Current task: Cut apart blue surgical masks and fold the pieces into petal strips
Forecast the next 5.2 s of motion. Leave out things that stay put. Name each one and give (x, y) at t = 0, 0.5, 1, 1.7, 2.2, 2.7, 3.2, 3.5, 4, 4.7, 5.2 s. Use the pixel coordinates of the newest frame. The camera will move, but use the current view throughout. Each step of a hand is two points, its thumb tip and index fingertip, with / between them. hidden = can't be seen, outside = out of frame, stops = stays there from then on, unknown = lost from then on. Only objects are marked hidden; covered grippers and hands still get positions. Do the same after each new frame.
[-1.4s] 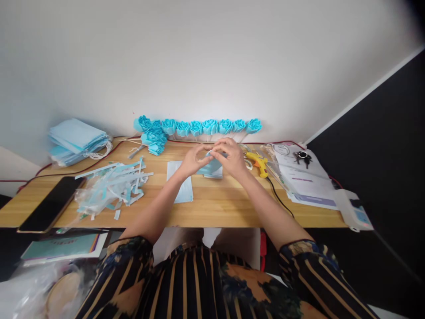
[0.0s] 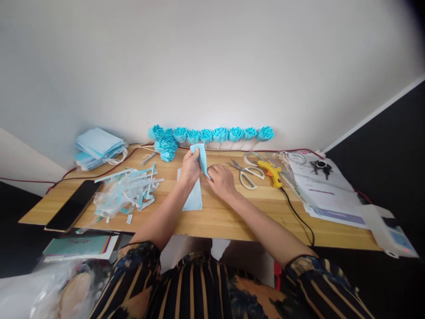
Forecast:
light blue mask fabric piece: (202, 158) (212, 165) (218, 167) (228, 162) (226, 162) stops
left hand: (201, 146)/(199, 150) (209, 154)/(208, 159) (217, 160)/(216, 162) (219, 158)/(213, 162) (217, 158)/(211, 159) (214, 155)/(212, 155) (211, 155)/(206, 155) (210, 154)/(206, 153) (208, 155)/(208, 155) (210, 158)/(209, 152) (215, 158)/(209, 159)
right hand: (206, 174)/(206, 176) (221, 156)/(219, 151) (226, 156)/(224, 158) (242, 151)/(241, 161) (241, 151)/(241, 161) (238, 152)/(238, 160) (237, 154)/(235, 156) (237, 155)/(234, 154) (239, 157)/(235, 158) (235, 155)/(235, 157) (239, 152)/(238, 155)

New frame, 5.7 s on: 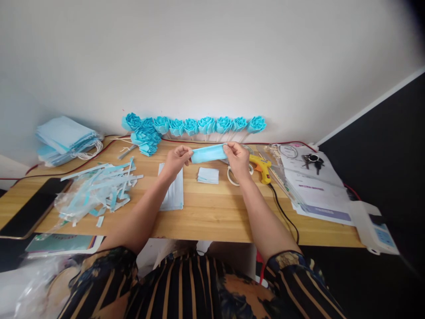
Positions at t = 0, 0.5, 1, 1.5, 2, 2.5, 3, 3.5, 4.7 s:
light blue mask fabric piece: (209, 153) (204, 160) (203, 162) (205, 164) (207, 161) (207, 154) (206, 150) (205, 152) (207, 154)
left hand: (197, 152)/(192, 153) (201, 156)/(199, 148) (201, 158)/(201, 148) (205, 161)/(206, 151) (201, 158)/(197, 161) (195, 151)/(190, 153) (194, 150)/(192, 153) (193, 148)/(190, 153) (196, 150)/(192, 155)
right hand: (224, 146)/(223, 148) (214, 151)/(212, 150) (213, 151)/(211, 146) (213, 152)/(212, 155) (219, 147)/(218, 152) (223, 145)/(222, 150) (228, 142)/(219, 146) (222, 146)/(220, 153) (226, 145)/(225, 155)

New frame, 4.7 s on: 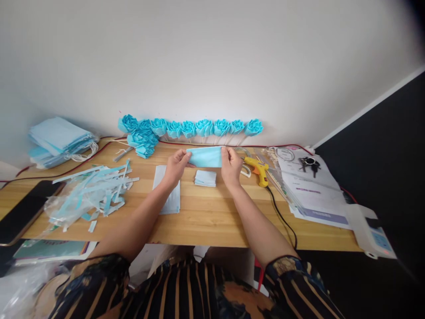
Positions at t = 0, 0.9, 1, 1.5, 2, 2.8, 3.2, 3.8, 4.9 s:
left hand: (194, 152)/(190, 157) (191, 152)/(190, 152) (191, 153)/(190, 151) (191, 152)/(191, 155) (191, 156)/(192, 148) (193, 154)/(191, 154) (193, 152)/(189, 152) (191, 153)/(191, 151) (194, 156)/(190, 147)
right hand: (224, 147)/(223, 158) (223, 147)/(222, 150) (224, 147)/(222, 150) (221, 148)/(220, 153) (217, 153)/(217, 154) (220, 151)/(220, 152) (218, 157)/(216, 153) (221, 154)/(219, 150) (217, 157)/(215, 146)

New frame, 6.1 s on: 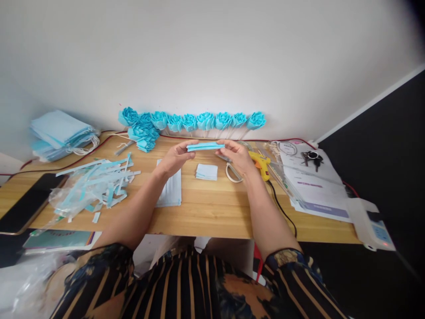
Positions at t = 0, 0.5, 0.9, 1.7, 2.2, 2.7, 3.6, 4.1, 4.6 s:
light blue mask fabric piece: (206, 146) (205, 145) (206, 146) (206, 146) (207, 147) (200, 154) (211, 146) (209, 150) (204, 145)
left hand: (197, 155)/(199, 144) (193, 147)/(195, 153) (195, 147)/(196, 150) (194, 147)/(194, 150) (195, 147)/(194, 151) (197, 148)/(198, 142) (201, 152)/(201, 153) (203, 153)/(201, 154) (192, 144)/(189, 147)
right hand: (220, 149)/(217, 143) (219, 146)/(216, 143) (218, 147)/(217, 141) (220, 145)/(220, 144) (223, 141)/(223, 142) (210, 149)/(210, 149) (203, 152)/(203, 148) (221, 141)/(222, 143) (220, 142)/(221, 144)

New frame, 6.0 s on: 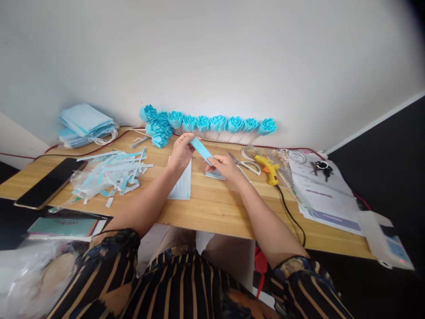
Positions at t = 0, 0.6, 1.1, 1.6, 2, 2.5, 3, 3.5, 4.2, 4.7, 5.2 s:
light blue mask fabric piece: (202, 150) (204, 143) (202, 149) (199, 149) (205, 155) (213, 148) (212, 149) (214, 150) (205, 144) (202, 146) (199, 149)
left hand: (194, 133)/(192, 137) (211, 143)/(215, 147) (197, 131)/(201, 134) (193, 130)/(197, 134) (199, 133)/(203, 139) (207, 139)/(212, 144) (207, 139)/(209, 146) (213, 146)/(217, 149) (207, 141)/(208, 144) (198, 131)/(198, 134) (195, 130)/(196, 134)
right hand: (208, 157)/(205, 164) (209, 154)/(207, 164) (206, 158)/(204, 167) (202, 163)/(202, 172) (212, 152)/(204, 162) (215, 151)/(213, 157) (214, 151)/(211, 156) (214, 151)/(211, 157) (209, 152)/(206, 155) (206, 156)/(205, 161) (203, 160)/(202, 166)

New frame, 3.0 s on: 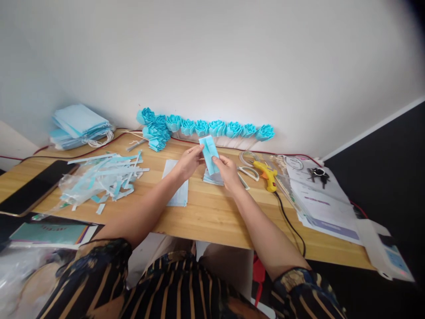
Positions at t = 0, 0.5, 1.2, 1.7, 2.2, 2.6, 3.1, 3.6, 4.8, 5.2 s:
light blue mask fabric piece: (210, 154) (212, 155) (203, 149) (200, 151) (197, 154) (206, 163) (205, 172) (224, 156) (224, 157) (228, 158)
left hand: (206, 144)/(207, 151) (212, 152)/(216, 155) (206, 146)/(206, 149) (196, 136)/(197, 139) (193, 135)/(194, 139) (208, 146)/(208, 152) (217, 159)/(216, 144) (221, 166)/(218, 165) (221, 168)/(216, 171) (222, 169)/(214, 174)
right hand: (212, 157)/(209, 161) (212, 157)/(209, 162) (208, 158)/(204, 160) (204, 162)/(202, 166) (201, 166)/(199, 171) (212, 155)/(207, 159) (215, 153)/(214, 160) (239, 143)/(234, 150) (231, 145)/(230, 149) (238, 144)/(236, 147)

